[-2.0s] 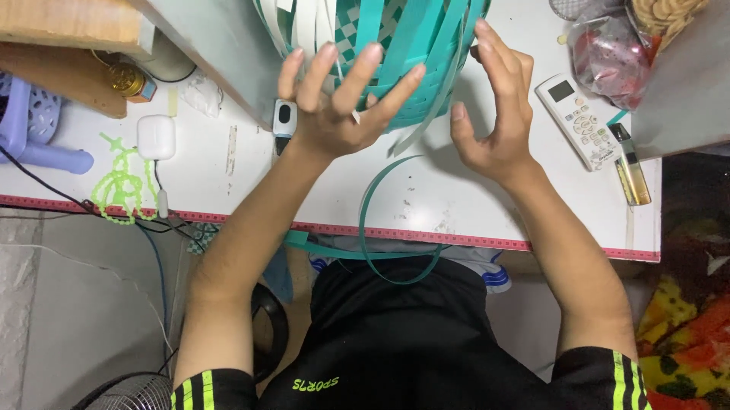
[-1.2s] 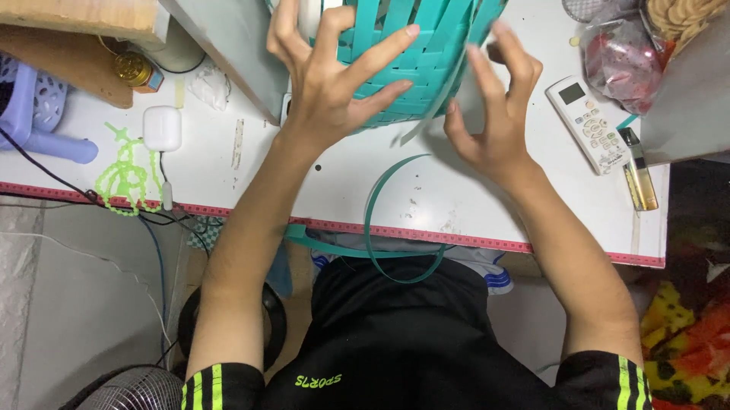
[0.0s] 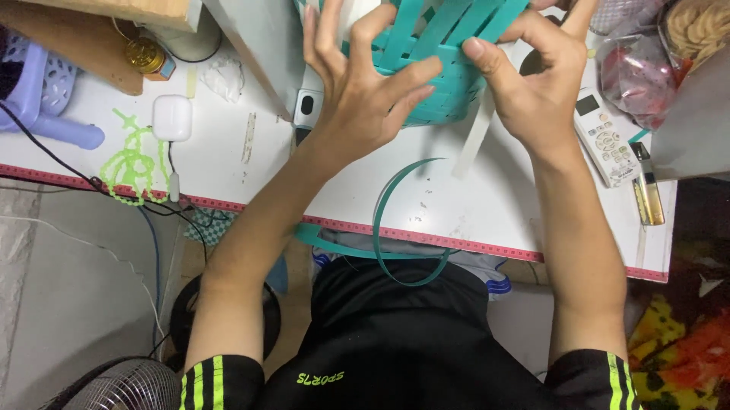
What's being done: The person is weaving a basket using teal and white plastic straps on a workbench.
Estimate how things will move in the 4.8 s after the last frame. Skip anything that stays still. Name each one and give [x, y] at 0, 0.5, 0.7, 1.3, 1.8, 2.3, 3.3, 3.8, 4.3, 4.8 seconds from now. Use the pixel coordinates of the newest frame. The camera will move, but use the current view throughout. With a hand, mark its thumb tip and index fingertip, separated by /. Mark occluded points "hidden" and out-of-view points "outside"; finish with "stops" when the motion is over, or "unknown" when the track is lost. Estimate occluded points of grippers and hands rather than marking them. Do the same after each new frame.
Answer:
teal and white woven basket: [416, 55] [407, 57] [403, 57] [403, 56] [400, 59] [402, 60] [411, 63] [411, 67] [397, 62] [394, 61]
left hand: [433, 73]/[438, 69] [434, 70]/[441, 44] [432, 47]/[446, 48] [441, 64]/[433, 83] [422, 67]/[402, 88] [421, 70]/[405, 85] [421, 64]/[421, 63] [434, 92]/[376, 4] [441, 116]/[434, 125] [431, 105]/[423, 118]
right hand: [471, 36]/[489, 55] [484, 48]/[492, 60] [489, 42]/[496, 50] [481, 46]/[484, 59] [481, 49]/[481, 60] [485, 48]/[484, 60] [479, 51]/[480, 62] [471, 53]/[471, 68] [476, 48]/[474, 58] [476, 44]/[475, 62]

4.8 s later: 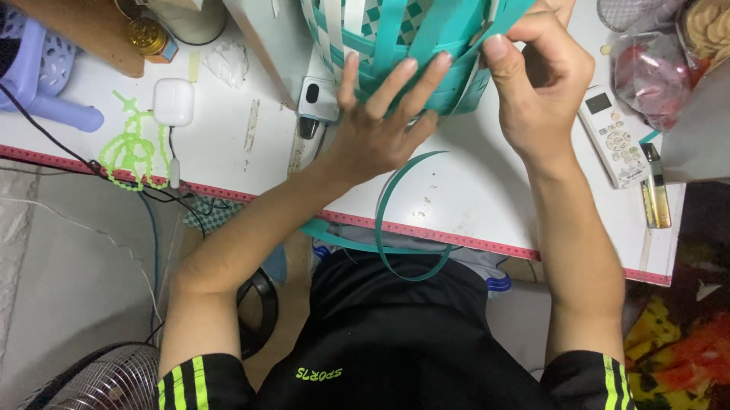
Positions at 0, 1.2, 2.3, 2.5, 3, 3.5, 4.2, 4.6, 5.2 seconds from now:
left hand: [441, 99]/[432, 112] [391, 99]/[372, 117] [428, 110]/[387, 124] [409, 110]/[373, 120] [411, 146]/[370, 113] [396, 99]/[360, 116] [385, 89]/[357, 108] [386, 81]/[350, 104] [409, 112]/[362, 43]
right hand: [493, 36]/[490, 55] [487, 46]/[479, 64] [481, 50]/[472, 65] [481, 51]/[473, 64] [481, 52]/[475, 65] [482, 53]/[482, 60] [480, 54]/[478, 59] stops

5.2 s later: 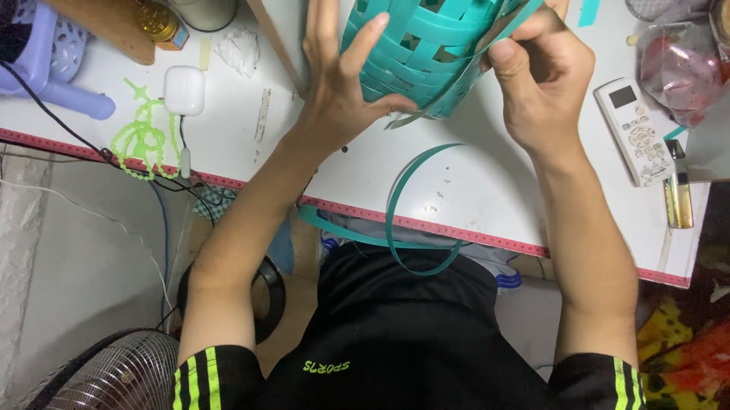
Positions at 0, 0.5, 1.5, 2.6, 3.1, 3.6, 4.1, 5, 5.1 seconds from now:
teal and white woven basket: [422, 52] [424, 53] [416, 46] [410, 47] [429, 44] [437, 43] [437, 40] [518, 34] [508, 27]
left hand: [424, 104]/[378, 30] [422, 100]/[371, 12] [414, 100]/[394, 99] [421, 85]/[394, 95] [419, 115]/[339, 14] [413, 96]/outside [374, 94]/outside outside [415, 30]/outside
right hand: [500, 43]/[495, 48] [518, 32]/[506, 39] [504, 31]/[495, 44] [498, 36]/[487, 53] [505, 43]/outside [445, 114]/[518, 6] [465, 131]/[564, 16] [537, 102]/[598, 15] [566, 78]/outside

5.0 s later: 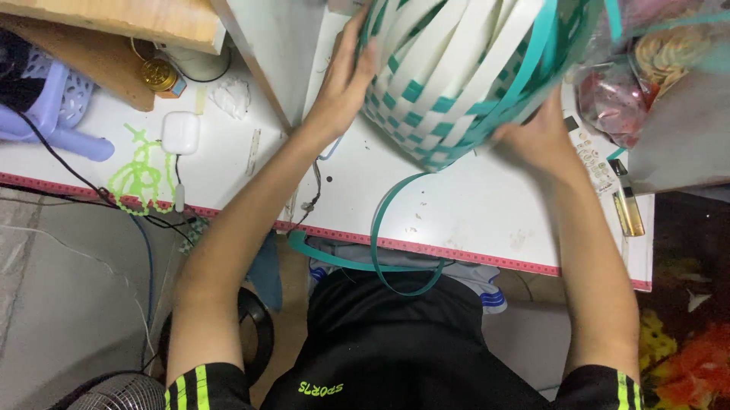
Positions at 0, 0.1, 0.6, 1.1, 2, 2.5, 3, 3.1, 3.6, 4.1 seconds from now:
teal and white woven basket: [468, 74] [458, 69] [460, 68] [452, 70] [449, 74] [450, 76] [449, 71] [446, 69] [437, 65] [433, 64]
left hand: [373, 48]/[365, 2] [382, 73]/[355, 16] [413, 110]/[395, 67] [377, 76]/[375, 64] [372, 104]/[386, 99] [392, 110]/[386, 95] [394, 100]/[377, 100] [387, 89]/[379, 94] [391, 59]/[372, 69] [400, 66]/[374, 33]
right hand: [492, 128]/[532, 58] [510, 108]/[541, 33] [536, 97]/[578, 65] [528, 90]/[527, 73] [508, 113]/[519, 89] [496, 121]/[502, 109] [492, 96]/[508, 100] [491, 89]/[507, 93] [491, 62]/[505, 67] [486, 53]/[500, 62]

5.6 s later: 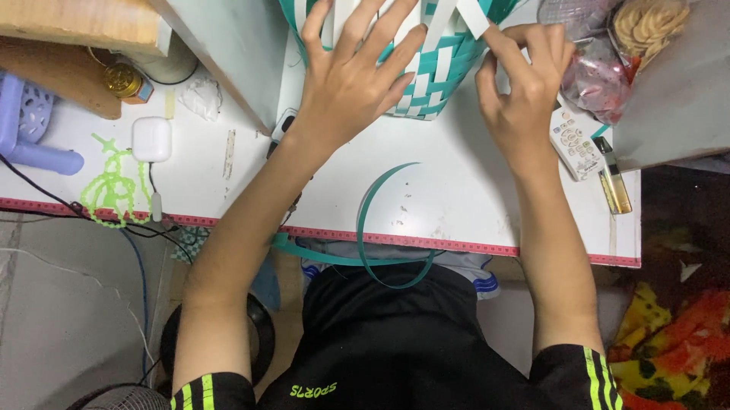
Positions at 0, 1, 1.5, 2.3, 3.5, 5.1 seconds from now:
loose teal plastic strap: [360, 231] [360, 231] [362, 219] [576, 165] [560, 147] [544, 149]
left hand: [405, 50]/[416, 31] [445, 11]/[441, 23] [442, 17]/[441, 15] [417, 13]/[414, 32] [406, 16]/[407, 32] unknown
right hand: [499, 54]/[480, 26] [478, 46]/[469, 20] [359, 230]/[375, 220] [515, 67]/[517, 82] [493, 38]/[518, 73] [508, 49]/[548, 91]

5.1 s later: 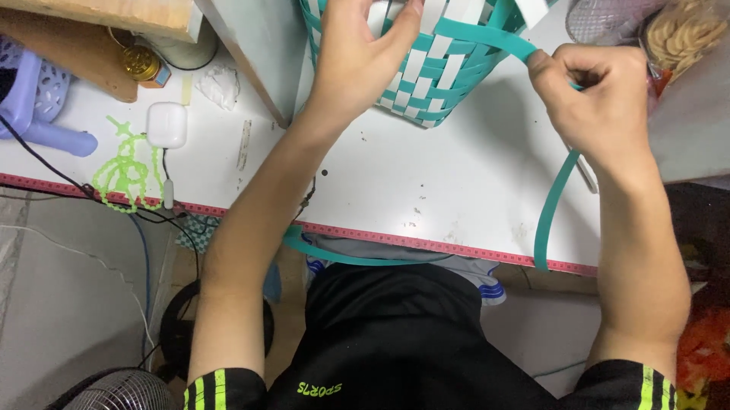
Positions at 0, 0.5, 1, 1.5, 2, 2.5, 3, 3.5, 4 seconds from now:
loose teal plastic strap: [569, 163] [563, 157] [566, 152] [560, 156] [554, 152] [551, 155] [551, 152] [547, 146] [543, 148]
right hand: [539, 58]/[578, 104] [509, 52]/[541, 98] [501, 45]/[547, 92] [503, 55]/[549, 104] [496, 60]/[535, 108] [497, 65]/[534, 113] [480, 58]/[518, 106] [471, 48]/[506, 98] [472, 53]/[509, 105]

